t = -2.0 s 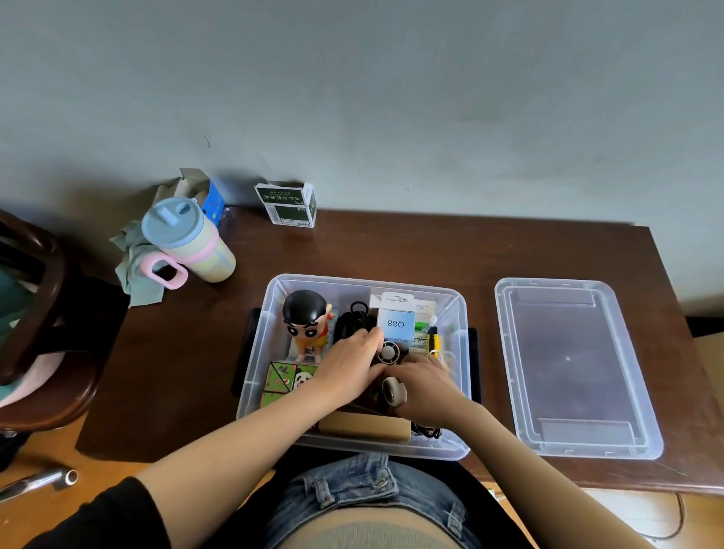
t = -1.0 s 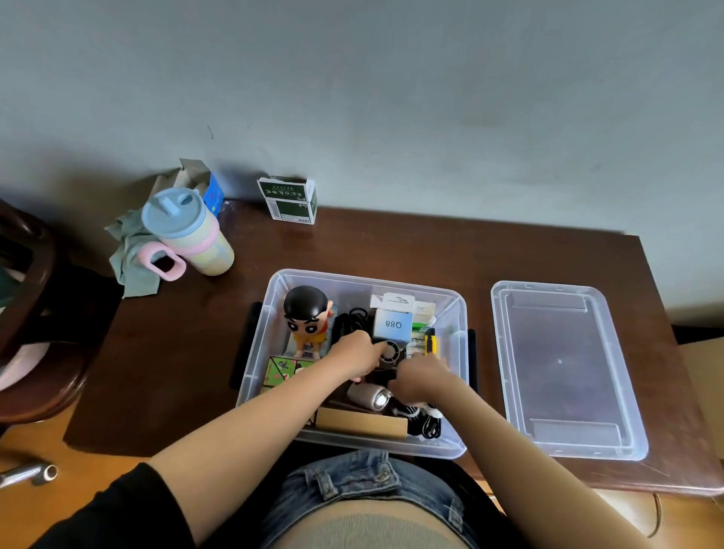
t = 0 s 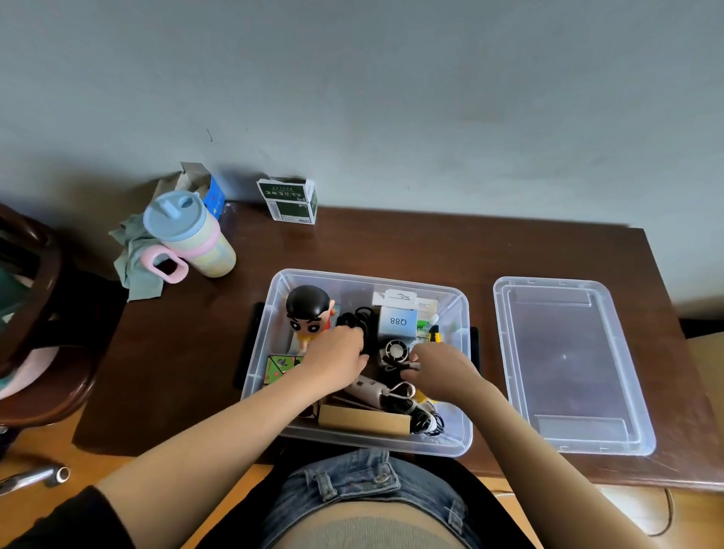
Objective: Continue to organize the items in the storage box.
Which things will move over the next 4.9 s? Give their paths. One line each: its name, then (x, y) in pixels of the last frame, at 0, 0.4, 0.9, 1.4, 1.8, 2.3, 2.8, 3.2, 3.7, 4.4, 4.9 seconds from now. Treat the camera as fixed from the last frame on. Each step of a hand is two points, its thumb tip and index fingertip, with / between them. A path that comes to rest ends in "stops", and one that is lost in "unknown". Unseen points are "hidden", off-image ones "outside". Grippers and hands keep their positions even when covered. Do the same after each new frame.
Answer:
bundled black cable with white tie: (423, 419) (423, 419) (419, 418) (420, 358) (354, 320) (350, 320) (347, 323) (343, 330) (345, 324) stops
coiled black cable with white tie: (434, 427) (434, 427) (434, 427) (434, 427) (434, 427) (434, 427) (434, 427) (434, 427) (423, 417) (420, 418) (405, 348)
left hand: (365, 348)/(358, 347) (383, 320)/(369, 325) (383, 319)/(374, 332) (356, 322)/(367, 335) (361, 335)/(363, 331) (348, 330)/(341, 329) (334, 347)/(334, 331) (338, 364)/(345, 350) (329, 367)/(333, 372) (328, 364)/(334, 358) (384, 339)/(396, 344)
right hand: (403, 367)/(415, 361) (431, 375)/(428, 373) (422, 419)/(406, 403) (419, 338)/(412, 335) (357, 301)/(364, 299) (415, 381)/(425, 391) (423, 390)/(398, 384) (426, 396)/(405, 387) (413, 393)/(388, 374) (424, 391)/(404, 382) (421, 339)/(409, 333)

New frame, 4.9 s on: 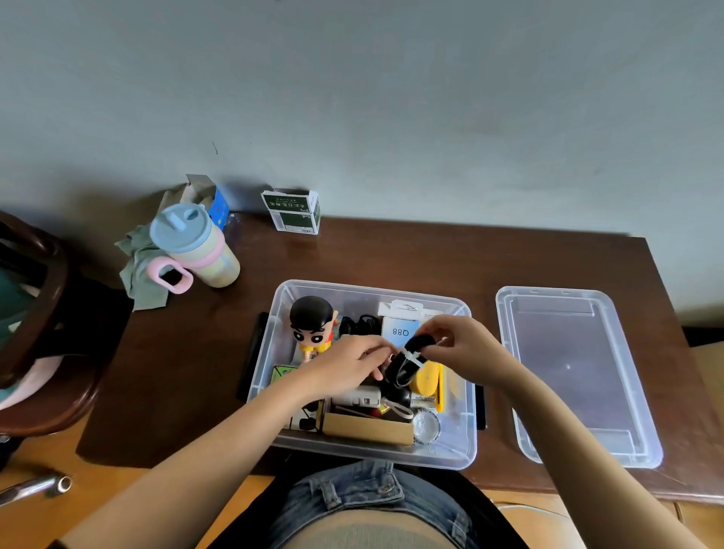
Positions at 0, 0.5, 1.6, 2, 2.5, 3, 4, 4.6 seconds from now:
coiled black cable with white tie: (408, 361) (346, 338) (343, 332) stops
yellow tape measure: (425, 379) (425, 379) (425, 379) (425, 379) (421, 375) (415, 372) (397, 364) (285, 388)
left hand: (388, 350)/(399, 355) (349, 344)/(344, 356) (328, 367)/(332, 363) (331, 364)/(341, 344) (353, 368)/(358, 373) (350, 386)/(368, 379) (377, 382)/(398, 351) (318, 388)/(318, 366)
right hand: (424, 350)/(412, 344) (378, 314)/(369, 305) (348, 388)/(337, 376) (346, 384)/(333, 359) (427, 366)/(435, 366) (419, 384)/(417, 371) (387, 376)/(405, 373) (412, 394)/(413, 391)

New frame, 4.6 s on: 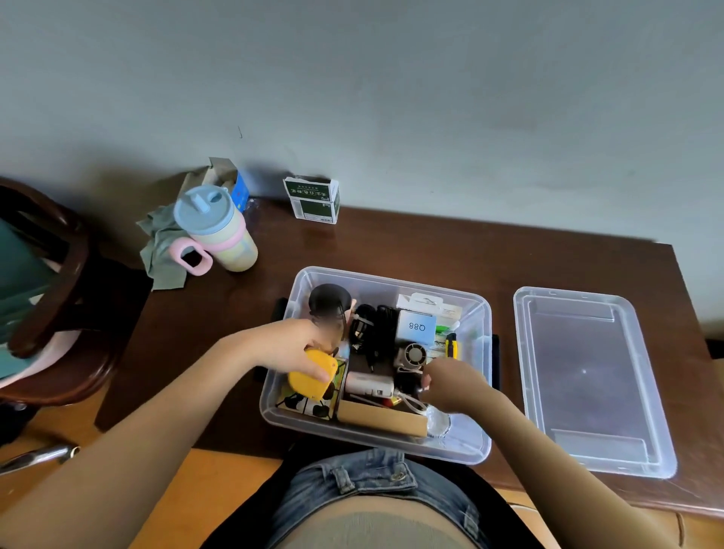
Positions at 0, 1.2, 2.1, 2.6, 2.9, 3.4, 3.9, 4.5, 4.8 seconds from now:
white cylindrical gadget with cord: (369, 385) (389, 394) (389, 374) (369, 349) (368, 339) (373, 348) (400, 381) (424, 391) (422, 389)
small black bottle: (407, 384) hidden hidden hidden (438, 358) (438, 358) (438, 358) hidden hidden
yellow tube with red cap: (390, 402) (390, 402) (390, 402) (390, 402) (390, 402) (395, 396) (448, 374) (463, 363) (466, 361)
left hand: (334, 377)/(334, 356) (373, 389)/(379, 377) (387, 375)/(388, 364) (375, 353)/(378, 330) (372, 340)/(368, 309) (377, 358)/(379, 332) (398, 388)/(412, 365) (427, 396)/(435, 367) (422, 393)/(435, 360)
right hand: (426, 388)/(426, 386) (404, 380)/(413, 388) (435, 385)/(445, 382) (443, 361)/(442, 352) (419, 393)/(401, 380) (401, 389)/(398, 383) (426, 376)/(433, 371) (435, 359)/(449, 369) (434, 356)/(451, 371)

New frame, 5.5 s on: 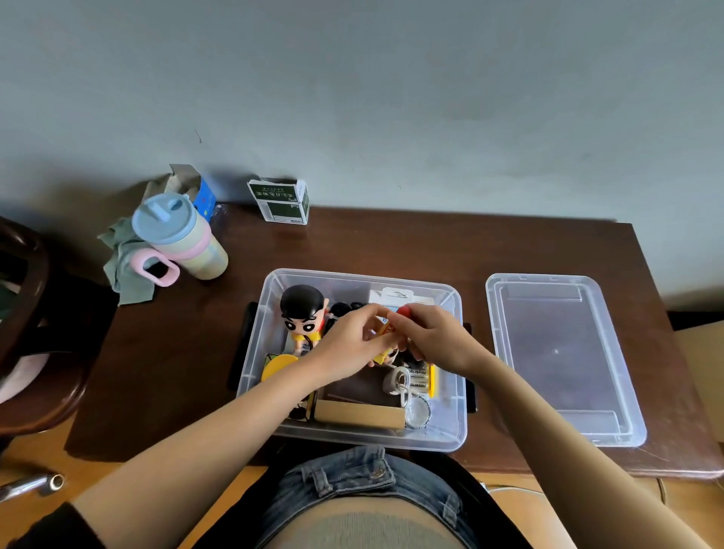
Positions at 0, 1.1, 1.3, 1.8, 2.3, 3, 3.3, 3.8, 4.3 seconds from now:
small black bottle: hidden (409, 352) (408, 352) (409, 345) (350, 359) (336, 372) (336, 371) (335, 369) (329, 370)
yellow tube with red cap: (397, 320) (286, 305) (282, 301) (290, 309) (291, 311) (277, 305) (272, 304) (271, 305) (281, 311)
left hand: (406, 333)/(400, 317) (296, 317)/(303, 321) (291, 321)/(292, 319) (301, 327)/(302, 327) (305, 328)/(305, 330) (301, 319)/(302, 322) (295, 320)/(294, 321) (293, 325)/(291, 323) (300, 318)/(296, 326)
right hand: (387, 310)/(395, 334) (411, 347)/(416, 342) (413, 347)/(418, 343) (406, 356)/(404, 322) (348, 372)/(341, 333) (343, 369)/(340, 354) (335, 373)/(334, 345) (340, 373)/(339, 350) (410, 345)/(414, 354)

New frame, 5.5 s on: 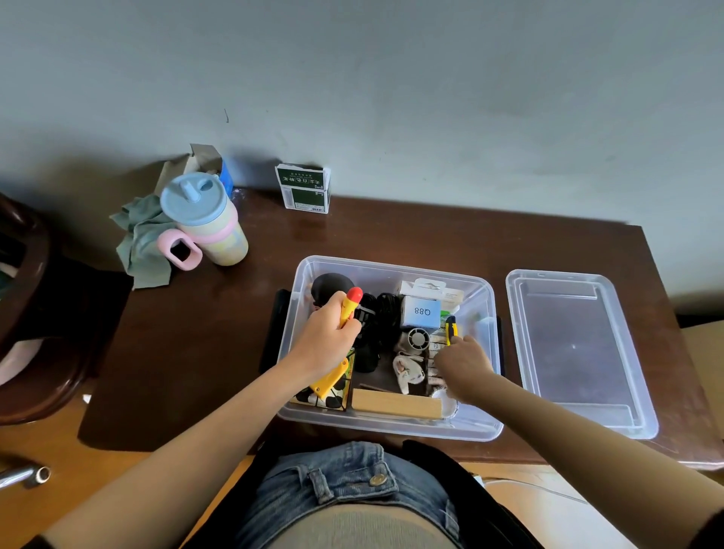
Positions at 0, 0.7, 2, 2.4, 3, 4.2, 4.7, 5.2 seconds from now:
white cylindrical gadget with cord: (408, 371) (408, 371) hidden (398, 365) (423, 375) (419, 368) stops
yellow tube with red cap: (350, 304) (372, 312) (340, 313) (362, 317) (386, 331) (390, 332) (384, 327) (376, 320)
small round jar with yellow label: (446, 403) (442, 378) (360, 330) (378, 336) (397, 351) (397, 352) (397, 349) (393, 355)
left hand: (355, 316)/(351, 320) (386, 308)/(390, 329) (354, 317)/(332, 337) (370, 322)/(347, 339) (388, 339)/(369, 349) (392, 340)/(373, 347) (399, 340)/(374, 347) (388, 338)/(396, 325)
right hand: (453, 368)/(445, 366) (437, 366)/(438, 357) (366, 374)/(366, 371) (431, 364)/(429, 366) (442, 374)/(443, 371) (408, 361)/(437, 368) (400, 349)/(417, 323) (381, 345)/(396, 365)

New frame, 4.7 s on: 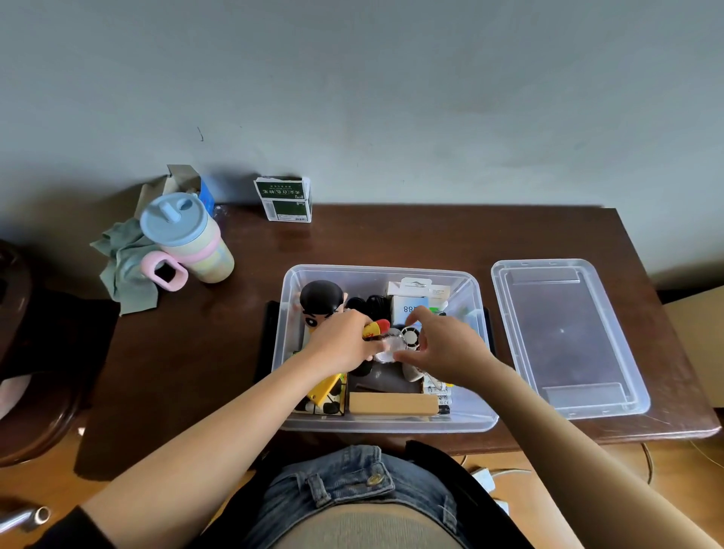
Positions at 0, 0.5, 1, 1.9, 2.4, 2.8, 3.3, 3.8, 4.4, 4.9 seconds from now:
yellow tape measure: (324, 386) (324, 386) (324, 386) (324, 386) (311, 376) (350, 333) (365, 375) (358, 382) (366, 382) (366, 382)
yellow tube with red cap: (374, 328) (365, 323) (340, 314) (325, 311) (303, 310) (304, 302) (322, 317) (323, 317) (349, 316) (335, 316)
small round jar with yellow label: (389, 349) (385, 355) (380, 372) (381, 371) (383, 370) (383, 368) (383, 368) (383, 368) (383, 368) hidden
left hand: (390, 340)/(366, 350) (379, 339)/(386, 326) (354, 322)/(354, 311) (339, 307)/(337, 321) (305, 308)/(309, 297) (304, 306)/(308, 312) (333, 313)/(334, 325) (333, 311)/(335, 322) (361, 316)/(365, 312) (348, 315)/(349, 319)
right hand: (392, 349)/(406, 321) (372, 347)/(389, 365) (383, 377)/(366, 356) (364, 359)/(355, 351) (310, 406)/(293, 336) (351, 335)/(350, 313) (380, 366)/(367, 358) (371, 382)/(361, 374) (377, 347)/(367, 343) (377, 377)/(370, 375)

